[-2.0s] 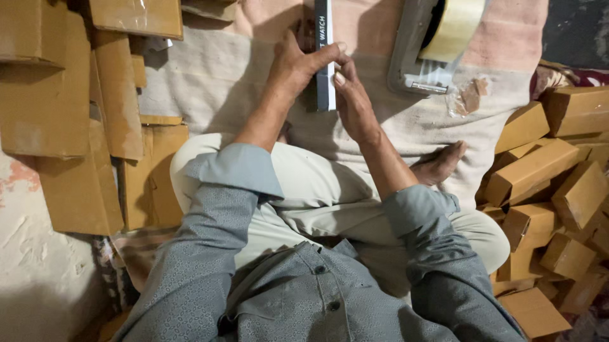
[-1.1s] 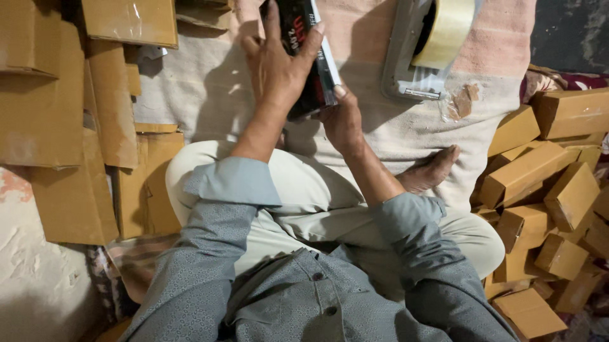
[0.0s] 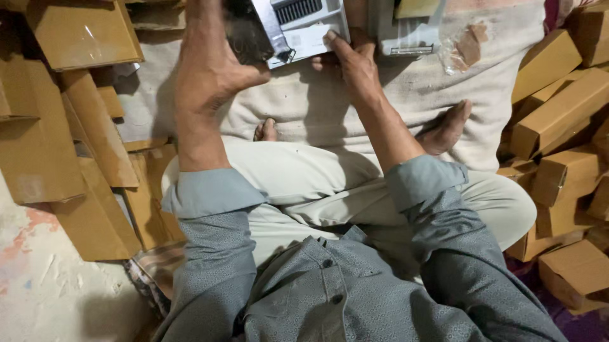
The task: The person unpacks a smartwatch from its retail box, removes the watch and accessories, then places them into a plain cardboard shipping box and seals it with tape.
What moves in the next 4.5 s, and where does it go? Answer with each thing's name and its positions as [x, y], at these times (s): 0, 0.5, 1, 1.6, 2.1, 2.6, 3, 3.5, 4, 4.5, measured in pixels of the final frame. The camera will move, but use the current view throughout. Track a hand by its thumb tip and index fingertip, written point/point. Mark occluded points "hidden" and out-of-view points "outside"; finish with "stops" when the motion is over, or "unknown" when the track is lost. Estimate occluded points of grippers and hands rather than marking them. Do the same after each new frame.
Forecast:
black smartwatch box lid: [252, 28] [240, 25] [238, 27] [255, 31] [258, 18] [250, 7] [260, 5] [280, 15] [274, 5] [239, 15]
white smartwatch box tray: [304, 28] [305, 23] [306, 20] [298, 26] [298, 51] [287, 77] [313, 42] [321, 56] [297, 63] [278, 44]
long black ribbed strap: [298, 10] [299, 4] [300, 1] [299, 12] [297, 40] [295, 62] hidden hidden hidden [282, 59]
short black buckle strap: [278, 46] [281, 31] [279, 31] hidden hidden [270, 51] [283, 45] [300, 37] stops
white instruction leaflet: [309, 40] [316, 33] [317, 36] [299, 39] [301, 54] [288, 80] [308, 73] stops
left hand: [269, 76]/outside [257, 67]/outside [251, 71]/outside [245, 72]/outside [261, 52]/outside [247, 23]/[239, 25] [251, 20]/[240, 26] [263, 44]/[258, 25] [234, 42]/outside [185, 8]/outside
right hand: [330, 33]/[327, 40] [347, 28]/[351, 28] [343, 39]/[376, 43] [315, 30]/outside outside [311, 102]/[326, 62] [353, 84]/[326, 81] [350, 49]/[342, 66] [319, 107]/[360, 47] [325, 51]/outside

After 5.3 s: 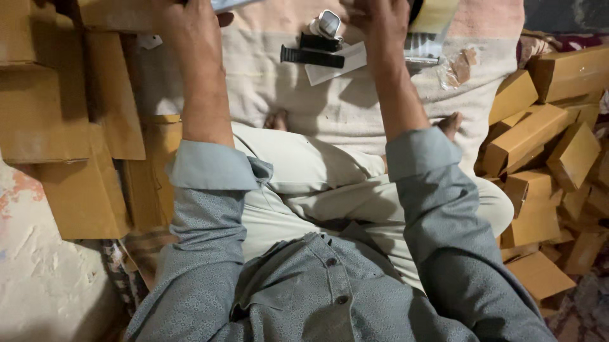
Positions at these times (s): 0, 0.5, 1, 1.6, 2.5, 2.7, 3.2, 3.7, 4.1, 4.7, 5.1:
white smartwatch box tray: [233, 4] [229, 2] hidden hidden hidden hidden outside outside outside outside outside
smartwatch body: [328, 24] [321, 25] [351, 45] [338, 37] [320, 25] [351, 50] [360, 46] [380, 42] [354, 56] [353, 44] [349, 38]
right hand: outside [316, 32]/[337, 15] [376, 49]/[363, 40] [330, 49]/[324, 39] [347, 12]/[323, 20] [396, 26]/[346, 38] [397, 15]/[342, 49] [396, 17]/[359, 35] [374, 29]/[333, 53] [372, 35]/[340, 33] [357, 47]/[342, 40]

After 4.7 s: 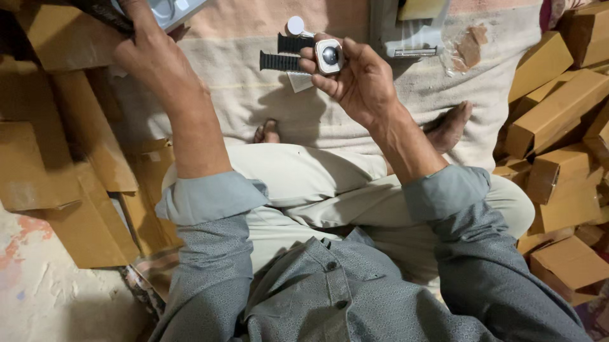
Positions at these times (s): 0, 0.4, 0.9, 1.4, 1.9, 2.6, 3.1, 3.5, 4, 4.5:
black smartwatch box lid: [100, 12] [103, 18] [106, 20] [105, 19] [105, 16] [112, 17] [114, 17] [116, 15] [114, 14] [112, 12]
white smartwatch box tray: [171, 11] [176, 16] [178, 19] [183, 18] [184, 17] [192, 17] [193, 17] [197, 15] [201, 15] [201, 11]
left hand: outside/[165, 10] [136, 5]/[165, 23] [136, 8]/[164, 21] [135, 6]/[166, 12] [135, 4]/[165, 9] [140, 4]/[170, 7] [143, 5]/[172, 38] [144, 3]/[169, 9] [145, 5]/[167, 8] outside/[168, 0]
right hand: [352, 36]/[317, 38] [336, 54]/[318, 48] [316, 70]/[316, 38] [327, 70]/[312, 40] [315, 66]/[334, 11] [329, 50]/[330, 30] [323, 50]/[322, 32] [382, 23]/[320, 36] [358, 35]/[329, 40] [352, 30]/[320, 53]

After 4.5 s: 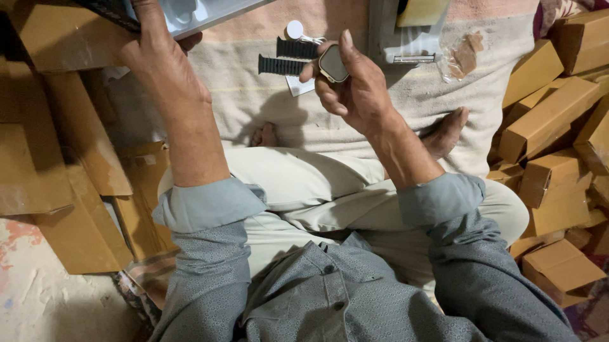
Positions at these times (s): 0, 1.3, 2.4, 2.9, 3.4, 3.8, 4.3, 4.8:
black smartwatch box lid: [109, 12] [206, 5] [233, 5] [220, 4] [219, 4] [224, 11] [193, 14] hidden
white smartwatch box tray: [202, 13] [283, 13] [327, 19] [321, 4] [320, 3] [315, 7] [275, 8] hidden
smartwatch body: [334, 64] [400, 31] [265, 7] [259, 5] [255, 14] [260, 14] hidden hidden
left hand: outside/[168, 1] [222, 6]/outside outside outside outside outside outside unknown
right hand: [355, 35]/[321, 57] [376, 47]/[390, 43] [267, 11]/[280, 10] [263, 4]/[281, 12] [264, 24]/[275, 15] [303, 40]/[299, 30] [331, 72]/[331, 68] [313, 34]/[316, 29]

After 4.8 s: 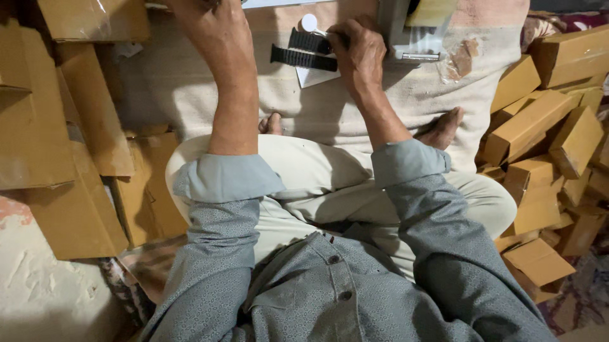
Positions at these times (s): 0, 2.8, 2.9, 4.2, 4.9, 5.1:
long black ribbed strap: [304, 59] [285, 64] [285, 63] [275, 62] hidden hidden
white charging puck with cable: [309, 23] hidden hidden hidden [280, 14] [281, 10]
right hand: [333, 36]/[335, 31] [299, 74]/[303, 57] [299, 74]/[304, 61] [292, 68]/[295, 60] unknown

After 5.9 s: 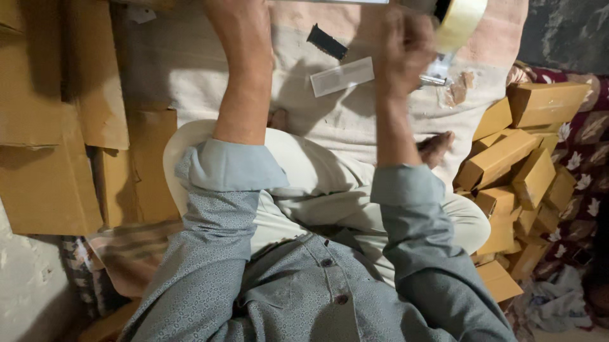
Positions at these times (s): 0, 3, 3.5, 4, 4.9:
white smartwatch box tray: hidden hidden hidden [333, 14] [370, 8]
white charging puck with cable: hidden hidden hidden [339, 27] [353, 20]
white instruction leaflet: [342, 77] [335, 96] [381, 27] outside outside
right hand: [395, 15]/[393, 16] [340, 114]/[356, 92] [414, 27]/[419, 30] outside [465, 6]/outside

